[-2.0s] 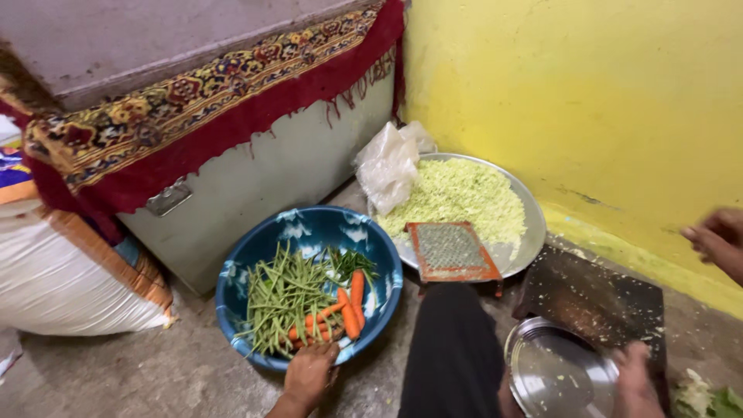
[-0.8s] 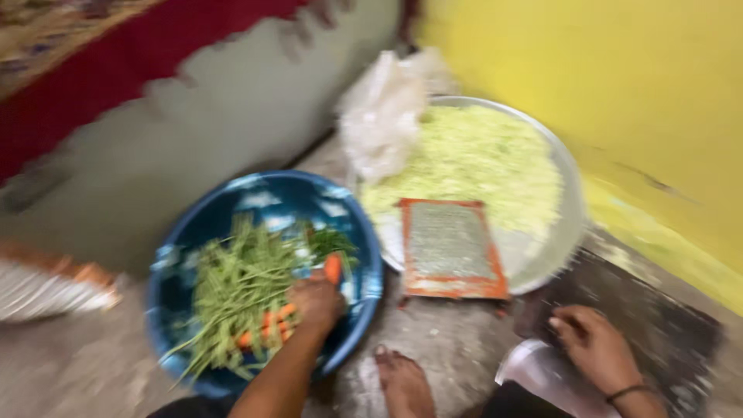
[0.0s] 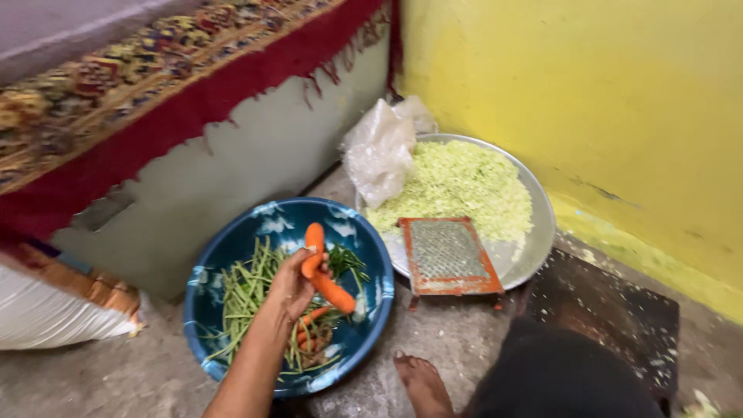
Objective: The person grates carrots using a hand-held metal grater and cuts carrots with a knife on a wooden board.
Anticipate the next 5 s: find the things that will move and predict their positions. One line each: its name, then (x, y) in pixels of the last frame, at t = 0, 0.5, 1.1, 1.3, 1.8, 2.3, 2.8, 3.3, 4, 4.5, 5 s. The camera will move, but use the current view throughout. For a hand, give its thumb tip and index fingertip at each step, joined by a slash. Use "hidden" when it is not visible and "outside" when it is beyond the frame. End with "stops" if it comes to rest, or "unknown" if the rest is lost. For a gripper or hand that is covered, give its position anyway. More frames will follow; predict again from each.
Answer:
slender orange carrot: (315, 245) (331, 237) (309, 265) (299, 289) (282, 305) (262, 306) (288, 281) (299, 263) (357, 260) (387, 250) (377, 238)
thick orange carrot: (333, 293) (351, 293) (336, 301) (326, 319) (311, 328) (304, 317) (313, 312) (337, 278) (307, 273) (340, 251) (334, 242)
long dark knife: hidden hidden (322, 212) (264, 211) (228, 249) (238, 264) (273, 245) (302, 228) (333, 185) (375, 184) (578, 225)
left hand: (311, 250)/(318, 248) (328, 242)/(332, 238) (297, 253)/(305, 256) (284, 274)/(292, 278) (266, 290)/(275, 292) (261, 283)/(264, 287) (272, 265)/(282, 268) (269, 253)/(286, 249) (339, 280)/(329, 267) (371, 265)/(350, 241) (361, 252)/(349, 236)

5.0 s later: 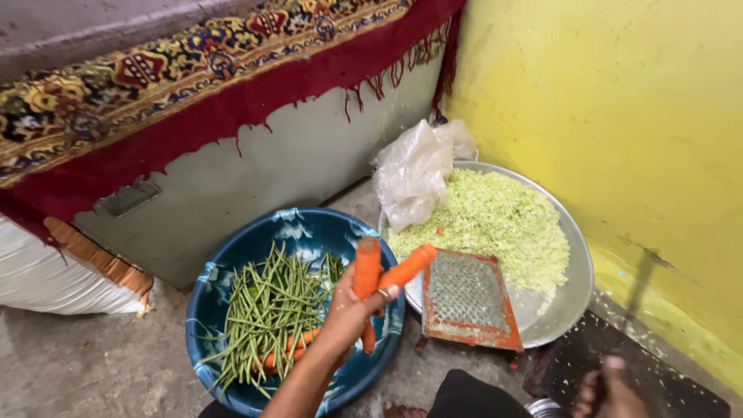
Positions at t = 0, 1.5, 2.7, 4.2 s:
slender orange carrot: (406, 268) (387, 251) (401, 265) (492, 325)
thick orange carrot: (367, 274) (357, 268) (366, 278) (360, 319)
long dark knife: (633, 308) (617, 292) stops
orange-framed metal grater: (468, 297) (468, 297) (467, 293) (473, 280)
left hand: (393, 292)/(383, 271) (380, 272)/(372, 263) (388, 287)/(384, 262) (431, 327)/(436, 288)
right hand: (612, 362)/(591, 384) (448, 235)/(451, 237) (541, 284)/(521, 282) (491, 346)/(496, 314)

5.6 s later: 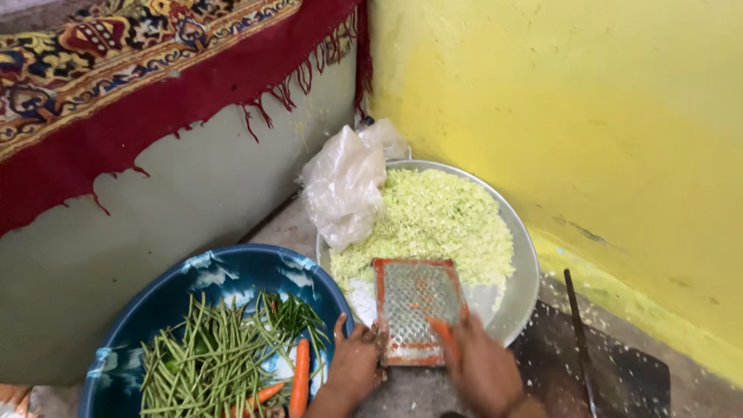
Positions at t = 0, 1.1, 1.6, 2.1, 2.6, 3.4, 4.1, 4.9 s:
slender orange carrot: (443, 334) (494, 307) (552, 367) (439, 343) (424, 290) (421, 268) (455, 321) (453, 277)
orange-framed metal grater: (418, 309) (429, 319) (432, 334) (422, 311) (421, 313) (428, 311) (427, 311) (435, 310)
left hand: (379, 376)/(383, 335) (388, 380)/(390, 336) (390, 394)/(392, 344) (389, 375)/(386, 337) (386, 373)/(387, 335) (390, 373)/(389, 333) stops
right hand: (438, 335)/(436, 319) (495, 318)/(501, 300) (528, 376)/(560, 358) (441, 358)/(445, 341) (427, 301)/(432, 294) (426, 285)/(431, 275) (453, 326)/(457, 316) (445, 273)/(456, 273)

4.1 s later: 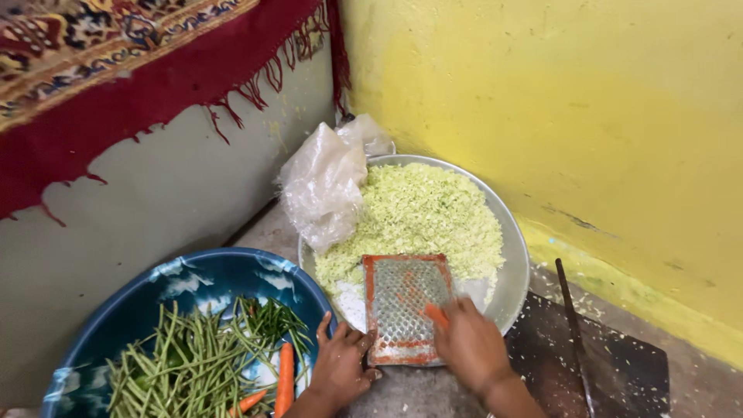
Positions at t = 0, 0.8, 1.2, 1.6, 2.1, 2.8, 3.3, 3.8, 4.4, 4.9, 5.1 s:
slender orange carrot: (437, 316) (432, 270) (419, 277) (422, 317) (445, 332) (414, 281) (421, 277) (404, 269) (410, 290) (403, 293) (414, 320)
right hand: (434, 321)/(439, 310) (423, 267)/(436, 266) (420, 289)/(429, 291) (423, 299)/(433, 307) (448, 348)/(451, 324) (413, 287)/(422, 282) (420, 289)/(427, 279) (403, 277)/(409, 269) (410, 296)/(416, 292) (407, 299)/(413, 299) (414, 327)/(419, 319)

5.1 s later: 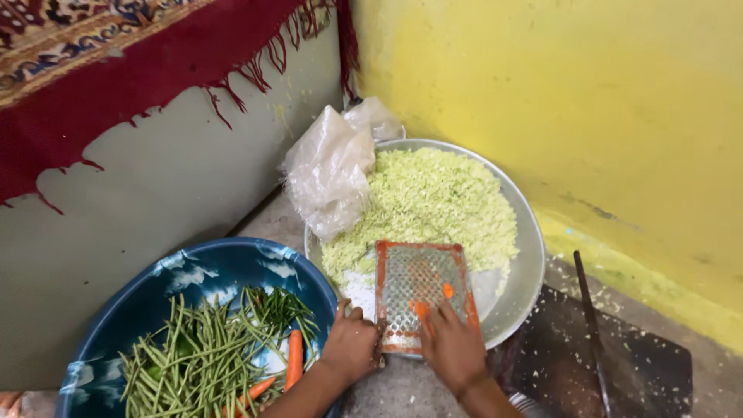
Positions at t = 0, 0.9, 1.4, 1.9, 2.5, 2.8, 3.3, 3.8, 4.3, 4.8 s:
slender orange carrot: (421, 311) (424, 310) (422, 312) (407, 310) (410, 315) (401, 294) (402, 303) (439, 319) (438, 309) (442, 312)
right hand: (422, 318)/(426, 311) (425, 317)/(429, 310) (424, 320)/(430, 317) (410, 316)/(416, 314) (414, 330)/(416, 323) (410, 289)/(416, 290) (413, 305)/(421, 304) (449, 324)/(453, 311) (442, 323)/(447, 301) (448, 324)/(448, 302)

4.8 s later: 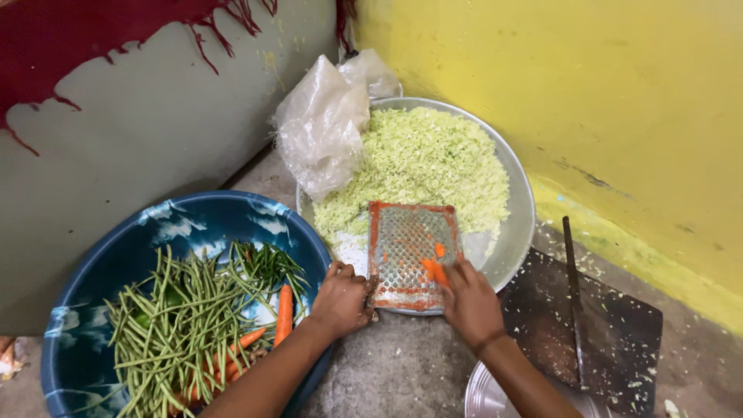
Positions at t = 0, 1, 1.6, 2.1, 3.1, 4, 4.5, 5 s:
slender orange carrot: (435, 272) (429, 274) (424, 270) (424, 278) (411, 266) hidden hidden (497, 259)
right hand: (441, 283)/(442, 262) (446, 292)/(429, 264) (440, 280)/(424, 256) (441, 287)/(424, 262) (431, 276)/(417, 258) (435, 232)/(431, 217) (436, 240)/(428, 222) (480, 224)/(481, 227)

